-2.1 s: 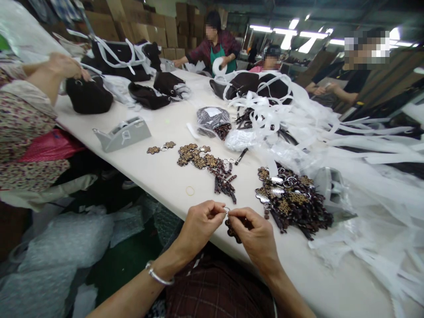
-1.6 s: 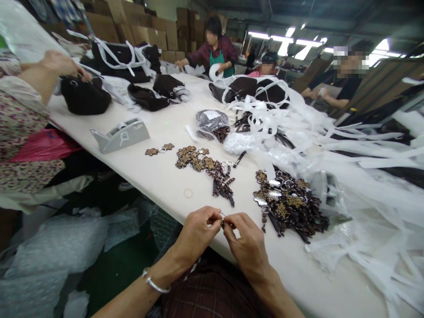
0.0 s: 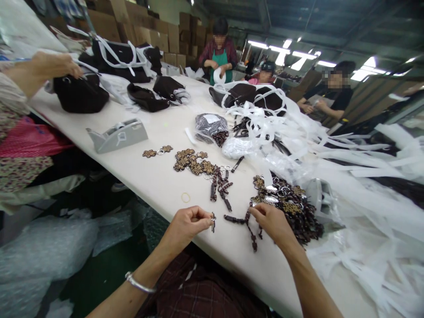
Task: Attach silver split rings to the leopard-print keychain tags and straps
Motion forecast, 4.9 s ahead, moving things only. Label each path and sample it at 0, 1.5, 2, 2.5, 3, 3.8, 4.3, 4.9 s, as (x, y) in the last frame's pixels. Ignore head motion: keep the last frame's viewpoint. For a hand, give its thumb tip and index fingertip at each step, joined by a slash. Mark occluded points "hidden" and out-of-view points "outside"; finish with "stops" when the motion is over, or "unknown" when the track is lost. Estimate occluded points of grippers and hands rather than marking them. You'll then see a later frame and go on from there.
silver split ring: (213, 215) (214, 218) (267, 213) hidden hidden hidden hidden hidden
leopard-print flower tag: (213, 225) hidden (248, 211) hidden hidden hidden hidden hidden
brown beaded strap: (244, 222) hidden (276, 239) hidden hidden hidden hidden hidden
left hand: (212, 220)/(209, 222) (213, 221)/(216, 225) (207, 213)/(210, 210) (196, 192)/(200, 183) (201, 182)/(208, 175) (204, 169)/(216, 170) (196, 188)/(197, 187) (194, 192)/(195, 195)
right hand: (251, 209)/(252, 214) (219, 222)/(211, 220) (274, 215)/(273, 210) (238, 196)/(238, 187) (218, 172)/(222, 166) (220, 188)/(219, 187) (220, 188)/(219, 187) (218, 178)/(217, 177)

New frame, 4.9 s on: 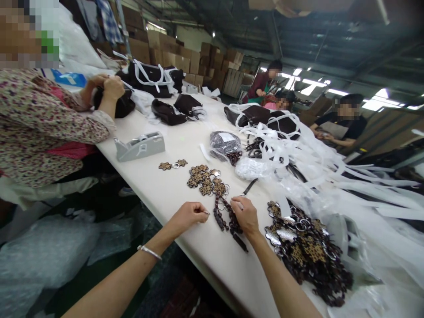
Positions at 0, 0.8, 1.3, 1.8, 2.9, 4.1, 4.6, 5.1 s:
silver split ring: (207, 213) (207, 222) (230, 256) (243, 266) (244, 273) (237, 265) stops
leopard-print flower tag: (219, 188) (225, 190) (241, 251) (259, 266) (255, 271) (263, 270) (259, 271) (257, 266)
left hand: (207, 215)/(207, 218) (210, 229)/(206, 239) (232, 262)/(230, 267) (247, 268)/(243, 272) (244, 275)/(241, 277) (235, 270)/(236, 276) stops
right hand: (232, 201)/(230, 200) (227, 192)/(229, 190) (248, 248)/(248, 244) (249, 272)/(250, 264) (247, 275)/(250, 275) (249, 273)/(251, 271) (244, 273)/(247, 271) (243, 269)/(245, 267)

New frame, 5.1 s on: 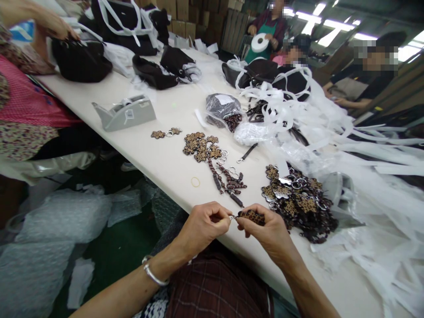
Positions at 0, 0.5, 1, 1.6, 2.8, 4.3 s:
silver split ring: (233, 217) (219, 207) (214, 206) (219, 208) (220, 207) (221, 211)
leopard-print flower tag: (252, 216) (224, 209) (219, 209) (224, 211) (226, 210) hidden
brown beaded strap: (234, 193) (234, 193) (236, 190) (235, 186) (244, 194) hidden
left hand: (228, 221)/(230, 227) (217, 212)/(218, 216) (213, 210)/(214, 214) (217, 211)/(218, 216) stops
right hand: (237, 219)/(240, 218) (233, 195)/(231, 194) (245, 204)/(238, 202) (236, 192)/(230, 184) (239, 193)/(238, 191) (229, 213)/(222, 214)

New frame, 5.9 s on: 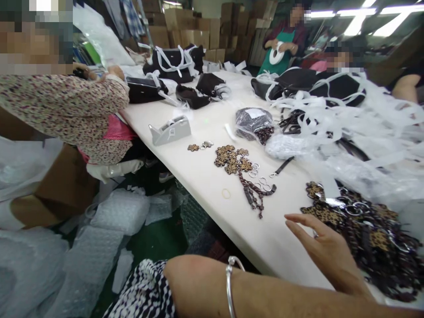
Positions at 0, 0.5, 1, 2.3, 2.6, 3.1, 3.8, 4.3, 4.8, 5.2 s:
silver split ring: hidden hidden hidden hidden hidden hidden (267, 192) (272, 211) (255, 218) (233, 212)
brown beaded strap: (264, 191) (264, 191) hidden (278, 191) (277, 196) (278, 204) (276, 213) (276, 201) stops
right hand: (289, 222)/(287, 218) (272, 193)/(273, 186) (257, 192)/(255, 187) (277, 190)/(279, 183) (275, 190)/(274, 185) (277, 195)/(273, 191) (280, 198)/(273, 195) (283, 211)/(273, 215) (261, 220)/(255, 223) (249, 204)/(247, 208)

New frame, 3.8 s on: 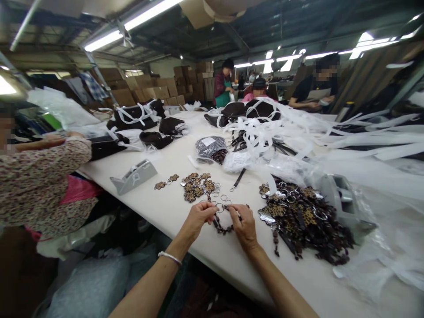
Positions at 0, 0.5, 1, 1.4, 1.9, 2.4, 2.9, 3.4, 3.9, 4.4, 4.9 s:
silver split ring: (219, 208) (220, 223) (207, 236) (191, 237) (185, 234) (186, 233) (184, 233) (196, 234) (213, 245) (212, 246) (206, 246)
leopard-print flower tag: hidden (203, 210) (203, 210) (203, 210) (203, 210) (203, 210) (205, 215) (214, 245) (228, 270) (226, 265) (217, 263)
brown beaded strap: (233, 223) (232, 213) stops
left hand: (218, 206)/(217, 210) (220, 223)/(218, 226) (205, 235)/(207, 238) (191, 239)/(193, 245) (186, 239)/(187, 244) (185, 237)/(189, 241) (185, 237)/(187, 241) (196, 240)/(197, 245) (212, 252)/(215, 259) (210, 253)/(212, 257) (204, 252)/(209, 254)
right hand: (230, 209)/(227, 208) (225, 221)/(223, 227) (212, 236)/(210, 240) (206, 224)/(206, 229) (203, 196)/(205, 193) (198, 216)/(203, 207) (200, 208)/(199, 204) (205, 233)/(210, 229) (217, 259)/(223, 254) (212, 254)/(219, 252) (207, 254)/(210, 255)

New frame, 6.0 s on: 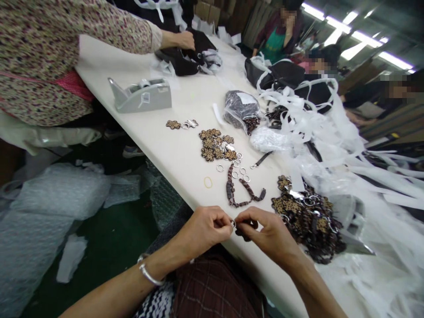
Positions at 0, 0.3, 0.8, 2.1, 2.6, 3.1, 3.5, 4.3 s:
silver split ring: (233, 224) (231, 218) (227, 211) (237, 221) (265, 231) hidden hidden hidden
leopard-print flower tag: (245, 230) (230, 222) (231, 212) hidden hidden hidden hidden hidden
brown beaded strap: (252, 193) (252, 193) (249, 183) (248, 224) (258, 249) hidden hidden hidden
left hand: (228, 228)/(232, 235) (226, 226)/(228, 232) (225, 217)/(225, 221) (235, 227)/(235, 235) (263, 229)/(268, 230) (209, 171)/(210, 174) (219, 163)/(220, 166) (252, 130)/(255, 127)
right hand: (239, 224)/(236, 226) (250, 212)/(247, 212) (245, 185)/(242, 180) (243, 222)/(235, 212) (260, 232)/(250, 226) unknown

